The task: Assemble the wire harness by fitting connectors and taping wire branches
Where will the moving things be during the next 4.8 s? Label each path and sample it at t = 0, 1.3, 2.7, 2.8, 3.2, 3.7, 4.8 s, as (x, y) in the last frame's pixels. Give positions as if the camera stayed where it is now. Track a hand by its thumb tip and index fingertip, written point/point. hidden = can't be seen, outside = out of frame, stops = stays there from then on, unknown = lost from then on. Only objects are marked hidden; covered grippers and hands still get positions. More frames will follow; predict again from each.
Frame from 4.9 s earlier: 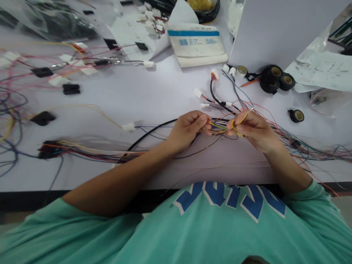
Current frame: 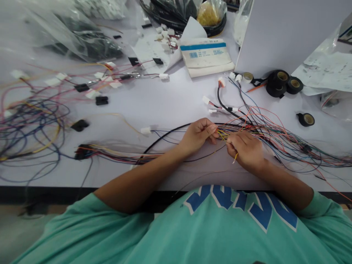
wire harness with yellow branch: (223, 134) (230, 133) (231, 132) (231, 132) (231, 132) (225, 134) (223, 135)
red plastic connectors: hidden (215, 130) (223, 137) (223, 137) (217, 129) (216, 133) (218, 134)
left hand: (220, 126)/(214, 131) (219, 124)/(212, 130) (221, 137)/(223, 137) (222, 139)/(225, 137) (221, 134)/(221, 134) (221, 135)/(218, 136) (222, 134)/(220, 138)
right hand: (231, 141)/(227, 147) (248, 142)/(251, 143) (236, 132)/(235, 138) (237, 131)/(234, 137) (242, 128)/(241, 131) (230, 131)/(227, 129) (229, 133)/(229, 143)

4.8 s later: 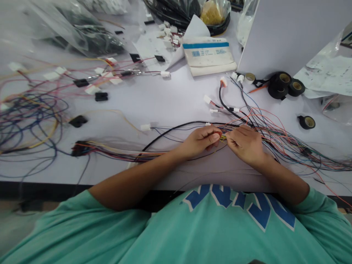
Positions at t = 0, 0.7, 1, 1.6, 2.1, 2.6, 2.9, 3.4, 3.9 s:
red plastic connectors: (219, 134) (219, 134) (219, 135) (217, 131) (217, 134) (215, 132) (215, 132) (216, 134) (225, 125)
left hand: (223, 135)/(221, 138) (224, 135)/(221, 140) (224, 136)/(221, 143) (224, 140)/(212, 132) (223, 142)/(217, 133) (222, 137)/(214, 132) (222, 139)/(214, 132) (224, 142)/(215, 132) (223, 137)/(216, 127)
right hand: (230, 134)/(229, 144) (229, 136)/(227, 143) (227, 136)/(226, 145) (228, 130)/(225, 133) (224, 133)/(220, 138) (217, 140)/(212, 132) (216, 139)/(213, 134) (220, 136)/(219, 140) (224, 126)/(225, 136)

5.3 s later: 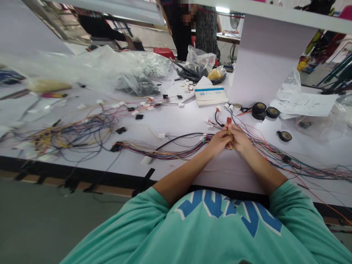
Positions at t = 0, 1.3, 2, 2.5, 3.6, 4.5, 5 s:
wire harness with yellow branch: (229, 138) (230, 136) (232, 135) (232, 135) (232, 139) (235, 137) (237, 137)
red plastic connectors: (229, 121) (233, 120) (236, 118) (236, 117) (235, 119) (239, 118) (243, 121)
black tape roll: (285, 136) (285, 136) (285, 136) (285, 136) (282, 135) (244, 137) (244, 139)
right hand: (225, 123)/(226, 126) (229, 121)/(229, 124) (233, 123)/(233, 122) (233, 121)/(233, 122) (280, 134)/(282, 134) (238, 137)/(236, 136) (237, 138)/(237, 142)

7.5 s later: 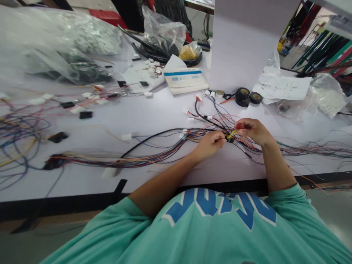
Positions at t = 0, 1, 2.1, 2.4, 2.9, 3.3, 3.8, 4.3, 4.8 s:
wire harness with yellow branch: (230, 136) (230, 136) (223, 136) (223, 133) (222, 134) (223, 134) (222, 135) (221, 136) (232, 133)
red plastic connectors: (240, 126) (238, 128) (226, 127) (227, 122) (234, 124) (233, 126) (236, 122) (235, 132) (245, 121)
black tape roll: (231, 140) (231, 139) (220, 121) (211, 124) (228, 135) (226, 136) (227, 130) (215, 125) (220, 134)
left hand: (225, 141)/(222, 144) (225, 140)/(221, 144) (226, 134)/(216, 138) (224, 135)/(217, 135) (223, 136)/(220, 132) (222, 134)/(219, 134) (218, 133)/(216, 137) (225, 128)/(220, 133) (231, 143)/(221, 127)
right hand: (235, 133)/(236, 130) (233, 128)/(234, 127) (221, 131)/(215, 135) (217, 137)/(215, 135) (223, 129)/(223, 131) (223, 130)/(223, 130) (221, 131)/(221, 133) (223, 132)/(223, 135) (228, 129)/(230, 131)

